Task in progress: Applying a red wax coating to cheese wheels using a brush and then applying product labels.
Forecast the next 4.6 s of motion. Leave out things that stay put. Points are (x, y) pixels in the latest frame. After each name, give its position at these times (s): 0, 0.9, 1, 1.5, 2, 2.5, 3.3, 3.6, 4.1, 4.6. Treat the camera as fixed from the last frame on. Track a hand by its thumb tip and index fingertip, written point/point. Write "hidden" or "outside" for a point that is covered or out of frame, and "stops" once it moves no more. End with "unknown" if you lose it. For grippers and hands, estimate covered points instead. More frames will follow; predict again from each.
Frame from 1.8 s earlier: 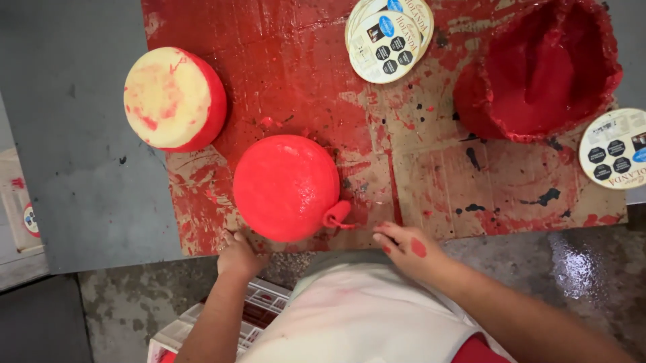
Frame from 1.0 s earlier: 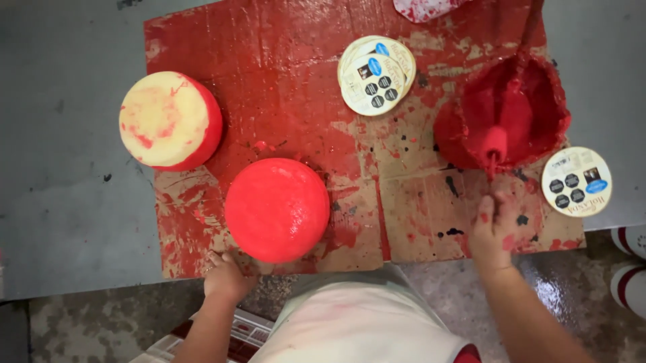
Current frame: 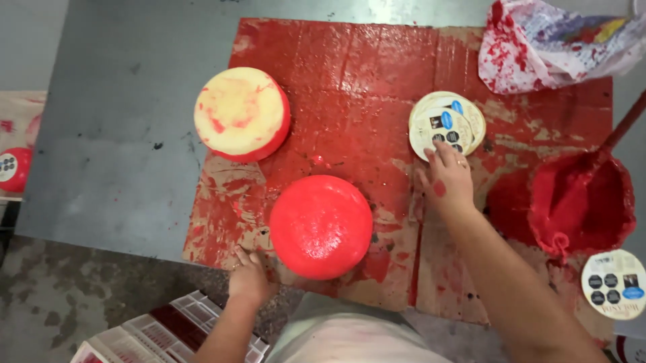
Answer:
round Holanda product label: (442, 133) (447, 123) (415, 136) (312, 220) (313, 225) stops
left hand: (274, 283)/(250, 255) (277, 285)/(254, 253) (278, 284)/(253, 252) (279, 288)/(251, 257) (276, 294)/(252, 258) (277, 296)/(252, 258) (274, 296)/(252, 257) (274, 295)/(254, 253) (268, 296)/(253, 253) (262, 297)/(252, 255)
right hand: (420, 170)/(427, 150) (447, 146)/(449, 140) (430, 153)/(431, 148) (329, 251)/(326, 247) (329, 258)/(326, 254) (344, 249)/(346, 232) (296, 218)/(299, 189) (328, 196)/(354, 170) (308, 247)/(313, 222) (329, 210)/(330, 205)

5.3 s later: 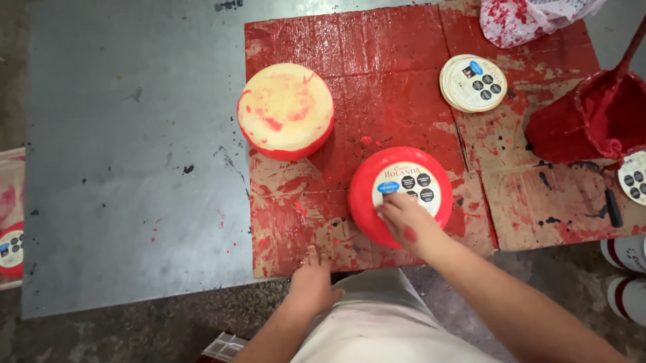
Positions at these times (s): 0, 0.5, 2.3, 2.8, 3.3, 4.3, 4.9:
red waxed cheese wheel: (401, 197) (401, 197) (387, 191) (292, 261) outside outside outside
round Holanda product label: (406, 195) (406, 195) (392, 195) (286, 273) outside outside outside
left hand: (344, 294)/(323, 254) (342, 294)/(322, 255) (332, 199)/(358, 202) (225, 282)/(260, 259) outside outside outside
right hand: (381, 216)/(380, 213) (390, 190)/(379, 179) unknown

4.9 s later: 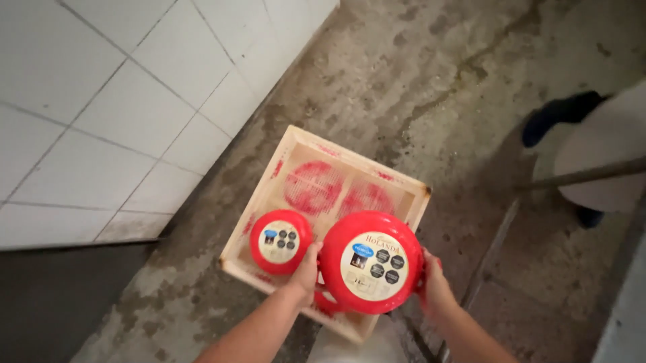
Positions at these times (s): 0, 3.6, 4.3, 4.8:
red waxed cheese wheel: (370, 262) (421, 250) stops
round Holanda product label: (374, 266) (406, 236) stops
left hand: (320, 242)/(333, 252) outside outside outside
right hand: (426, 253)/(413, 248) outside outside outside

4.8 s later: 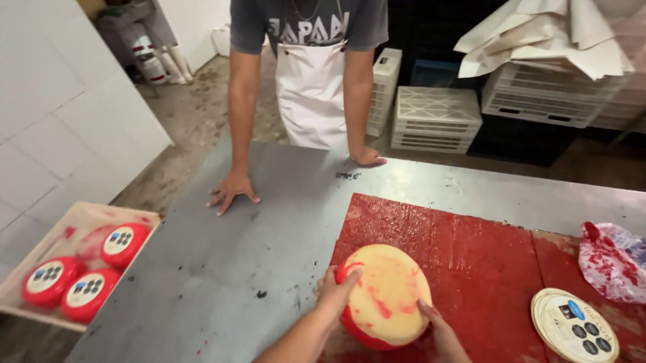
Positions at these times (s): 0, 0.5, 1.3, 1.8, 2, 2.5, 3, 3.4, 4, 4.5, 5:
yellow-topped, partly waxed cheese wheel: (384, 295) outside outside outside stops
left hand: (358, 270)/(340, 267) outside outside unknown
right hand: (417, 301)/(408, 297) outside outside outside outside outside outside outside outside outside outside

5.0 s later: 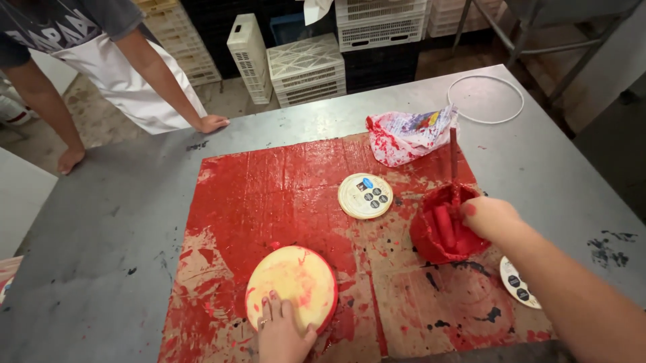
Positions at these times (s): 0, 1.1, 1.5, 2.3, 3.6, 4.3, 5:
small red paint roller with black handle: (448, 224) (463, 214) (495, 215) (384, 244) (319, 260) (341, 299) (334, 284)
left hand: (311, 327)/(287, 305) (313, 327)/(289, 304) (314, 328)/(288, 302) (336, 331)/(294, 302) outside/(252, 340) (269, 362)/(249, 335) outside/(240, 343)
right hand: (473, 220)/(473, 230) (489, 235)/(483, 229) (509, 253)/(508, 246) (426, 277)/(416, 267) (363, 274)/(357, 272) (381, 330)/(374, 324) (369, 322)/(366, 314)

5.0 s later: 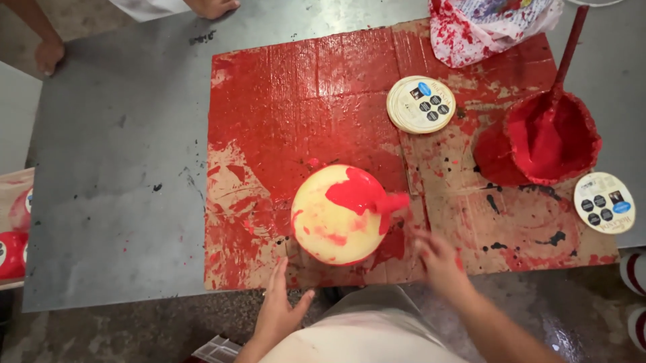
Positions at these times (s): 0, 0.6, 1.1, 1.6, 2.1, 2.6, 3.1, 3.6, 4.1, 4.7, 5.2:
small red paint roller with black handle: (392, 207) (379, 189) (399, 228) (356, 271) (387, 255) (330, 267) (345, 264) (347, 268) (333, 265) (351, 267) (365, 265)
left hand: (311, 289)/(286, 259) (298, 297)/(281, 263) (281, 298)/(264, 266) (277, 305)/(261, 274) (272, 310)/(256, 278) (272, 315)/(257, 282) (272, 321)/(255, 290) (272, 323)/(253, 292) (276, 317)/(261, 285) stops
right hand: (418, 242)/(412, 232) (399, 228)/(396, 213) (416, 268)/(414, 256) (381, 309)/(374, 298) (410, 293)/(403, 283) (350, 299)/(343, 303) (363, 295)/(363, 303) (366, 301)/(364, 310) (364, 298)/(361, 282) (384, 294)/(380, 289) (397, 293)/(393, 281)

